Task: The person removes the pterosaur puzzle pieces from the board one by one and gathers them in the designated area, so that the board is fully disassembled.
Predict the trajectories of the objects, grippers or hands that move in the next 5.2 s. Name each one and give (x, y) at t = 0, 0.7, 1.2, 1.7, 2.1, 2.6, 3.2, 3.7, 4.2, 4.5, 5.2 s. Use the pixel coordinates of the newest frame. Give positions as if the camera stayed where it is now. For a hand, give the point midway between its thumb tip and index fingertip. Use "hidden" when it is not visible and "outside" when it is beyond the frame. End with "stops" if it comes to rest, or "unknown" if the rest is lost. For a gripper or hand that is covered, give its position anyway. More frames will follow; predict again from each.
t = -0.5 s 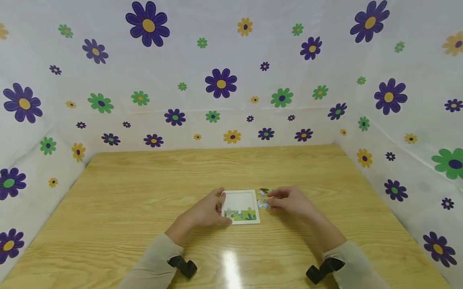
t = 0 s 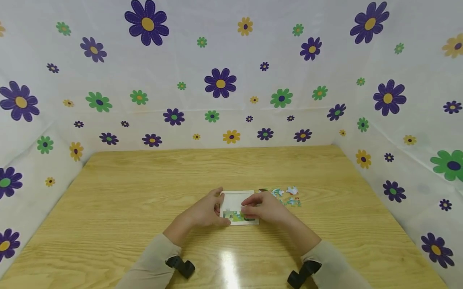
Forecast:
green puzzle piece with dark brown patch: (228, 214) (228, 214) (233, 214) (247, 208) (262, 210) (263, 216) hidden hidden hidden hidden (265, 216)
green puzzle piece with pale blue patch: (237, 216) (237, 216) (237, 216) (237, 216) (237, 216) (237, 216) (237, 216) (237, 216) (238, 216) (242, 214) (279, 210)
left hand: (230, 208) (229, 206) (230, 208) (230, 211) (231, 210) (230, 208) (231, 212) (230, 213) (231, 216) (230, 217) (231, 213)
right hand: (243, 206) (230, 210) (237, 208) (251, 202) (264, 205) (265, 212) (258, 210) (242, 213) (243, 213) (247, 207) (282, 204)

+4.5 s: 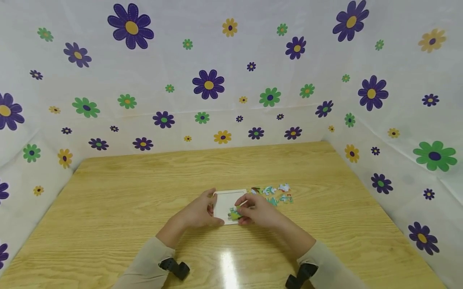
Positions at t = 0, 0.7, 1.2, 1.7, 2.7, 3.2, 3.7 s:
green puzzle piece with pale blue patch: (234, 214) (271, 208) (272, 213) stops
green puzzle piece with dark green leaves: (242, 213) (242, 213) (242, 213) (242, 213) (243, 213) (271, 203) (287, 209)
left hand: (222, 217) (223, 213) (223, 207) stops
right hand: (239, 206) (274, 202) (274, 208) (274, 211) (243, 209) (274, 198) (286, 204)

